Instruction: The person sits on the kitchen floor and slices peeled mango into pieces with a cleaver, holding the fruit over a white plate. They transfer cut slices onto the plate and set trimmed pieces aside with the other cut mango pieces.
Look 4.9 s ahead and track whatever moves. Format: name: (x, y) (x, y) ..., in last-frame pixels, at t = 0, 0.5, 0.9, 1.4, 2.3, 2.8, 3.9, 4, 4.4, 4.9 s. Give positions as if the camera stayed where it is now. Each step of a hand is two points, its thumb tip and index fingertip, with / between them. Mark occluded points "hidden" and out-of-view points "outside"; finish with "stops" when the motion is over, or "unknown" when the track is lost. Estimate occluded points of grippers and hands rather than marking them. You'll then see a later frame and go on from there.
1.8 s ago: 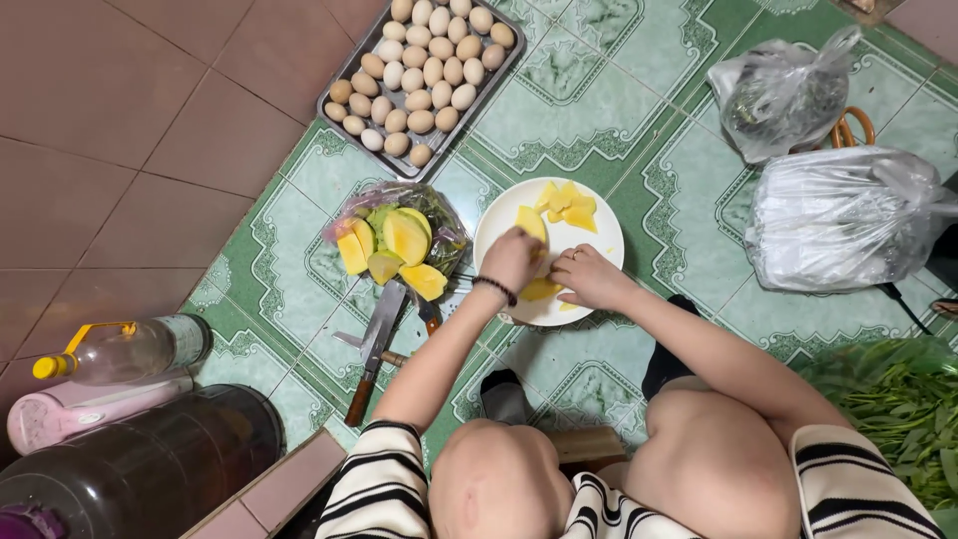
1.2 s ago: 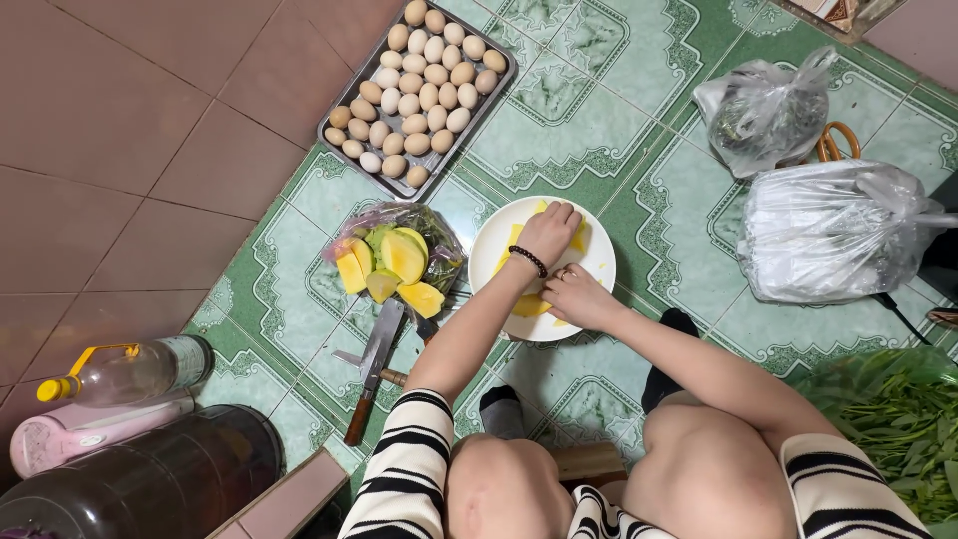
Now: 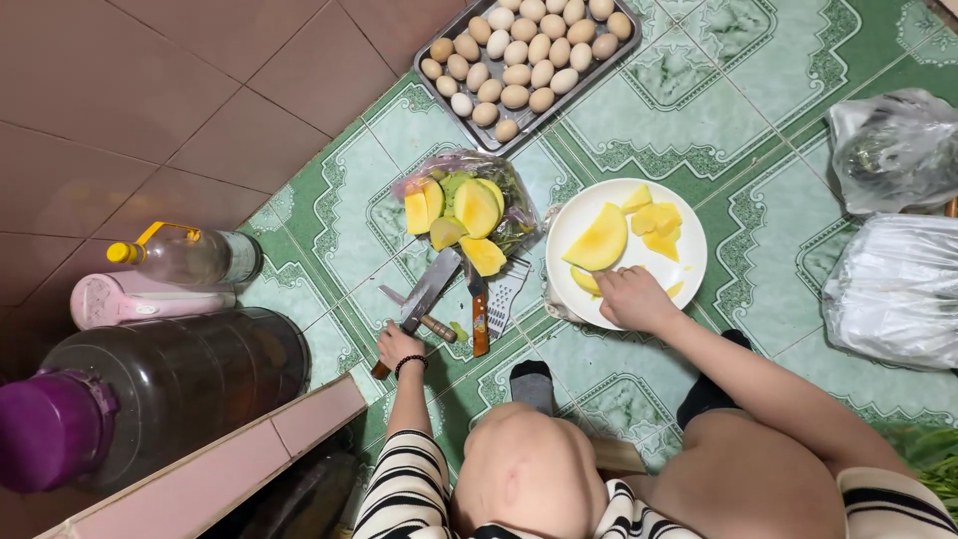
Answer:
curved mango slice: (587, 280) (616, 262) (665, 255) (706, 223) (729, 265) (722, 272) (735, 265) (730, 267) (708, 267) (683, 244)
cleaver with wooden handle: (422, 302) (422, 302) (429, 299) (401, 332) (777, 318) (830, 389) (826, 363) (808, 362) (510, 211) (445, 225)
left hand: (412, 341)/(390, 321) (441, 319)/(405, 317) (419, 335)/(394, 310) (406, 351)/(397, 356) (644, 346)/(633, 249) (679, 377)/(681, 282) (681, 373)/(682, 285) (674, 372)/(672, 284) (511, 267)/(463, 225) (470, 270)/(428, 249)
right hand: (607, 302)/(597, 271) (629, 276)/(624, 257) (672, 247)/(659, 248) (726, 214)/(703, 213) (773, 227)/(713, 217) (754, 228)/(714, 239) (778, 235)/(732, 246) (766, 235)/(721, 248) (743, 226)/(711, 231) (711, 226)/(681, 213)

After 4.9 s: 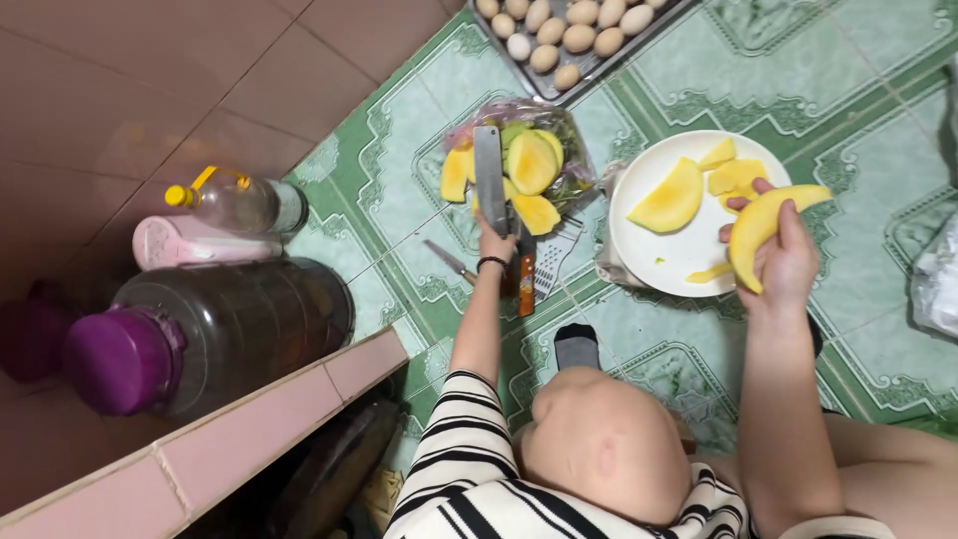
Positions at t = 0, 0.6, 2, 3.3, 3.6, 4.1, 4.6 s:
curved mango slice: (756, 225) (790, 239) (808, 303) (783, 324) (779, 320) (769, 343) (772, 344)
cleaver with wooden handle: (489, 187) (498, 235) stops
small knife with wooden handle: (455, 265) hidden (781, 357) (784, 361) (760, 354) (791, 367) (784, 359)
left hand: (508, 237)/(466, 211) (457, 272)/(431, 268) (733, 376)/(759, 301) (736, 381)/(767, 316) (718, 376)/(742, 314) (741, 386)/(769, 316) (736, 379)/(766, 317)
right hand: (794, 207)/(758, 189) (848, 208)/(798, 190) (902, 270)/(817, 272) (885, 277)/(799, 286) (873, 268)/(789, 290) (882, 293)/(785, 305) (883, 297)/(795, 312)

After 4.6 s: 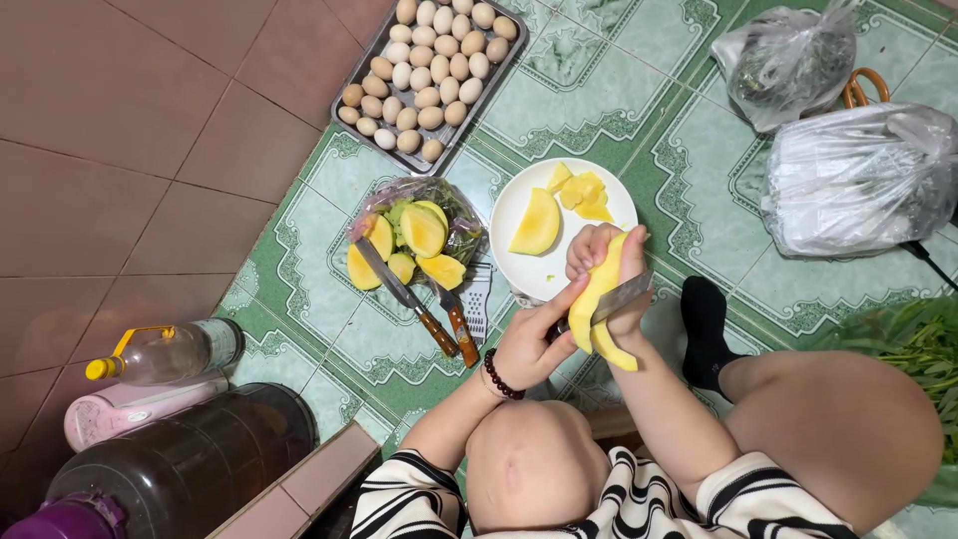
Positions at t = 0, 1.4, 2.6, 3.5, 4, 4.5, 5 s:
curved mango slice: (597, 295) (604, 290) (557, 273) (545, 296) (530, 290) (560, 241) (590, 208)
small knife with wooden handle: (605, 304) (599, 295) (559, 265) (559, 280) (486, 278) (385, 263) (402, 276)
left hand: (583, 336)/(580, 276) (576, 333)/(571, 274) (545, 303)/(530, 248) (531, 314)/(516, 248) (471, 298)/(451, 255) (405, 308)/(374, 284) (424, 289)/(392, 271)
right hand: (647, 227)/(604, 263) (626, 218)/(595, 257) (611, 266)/(567, 260) (560, 323)/(561, 320) (558, 313)/(558, 309) (585, 271)/(568, 261) (602, 227)/(595, 207)

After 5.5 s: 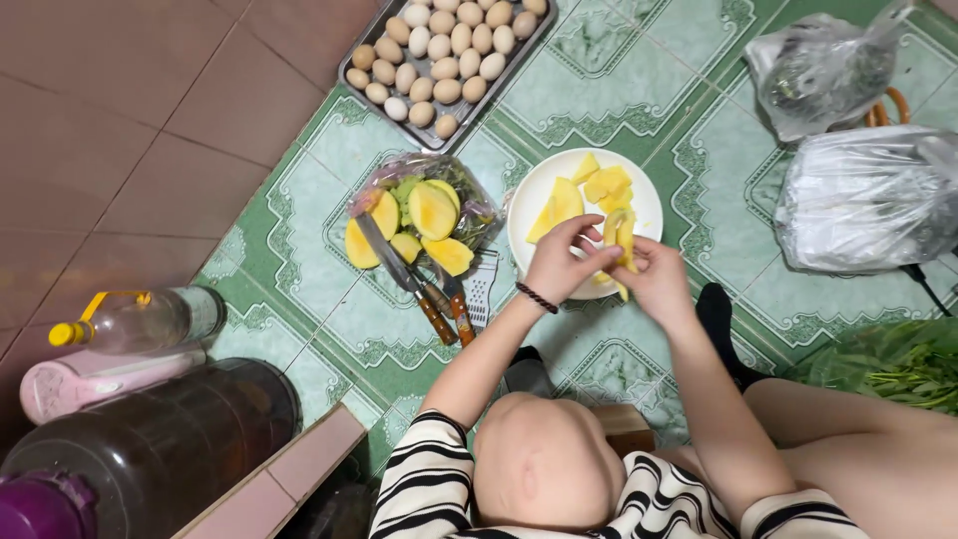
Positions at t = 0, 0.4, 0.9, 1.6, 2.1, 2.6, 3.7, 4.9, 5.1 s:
large mango wedge: (557, 210) (557, 210) (557, 210) (557, 210) (557, 210) (565, 200) (672, 226) (687, 229) (681, 228)
curved mango slice: (620, 247) (608, 253) (589, 252) (587, 240) (601, 252) stops
cleaver with wooden handle: (400, 274) (400, 274) (400, 274) (400, 274) (400, 274) (400, 274) (401, 246) (528, 255) (650, 313)
left hand: (612, 250)/(599, 219) (584, 239)/(585, 237) (577, 247)/(569, 233) (573, 261)/(563, 246) (566, 246)/(554, 226) (551, 204)/(542, 202) (432, 260)/(412, 252) (503, 326)/(464, 278) (585, 356)/(589, 303)
right hand: (607, 267)/(609, 246) (615, 250)/(605, 243) (589, 253)/(604, 237) (615, 254)/(632, 246) (624, 235)/(641, 229) (568, 218)/(584, 200) (691, 224)/(669, 219) (687, 229)/(657, 231) (702, 219)/(666, 234)

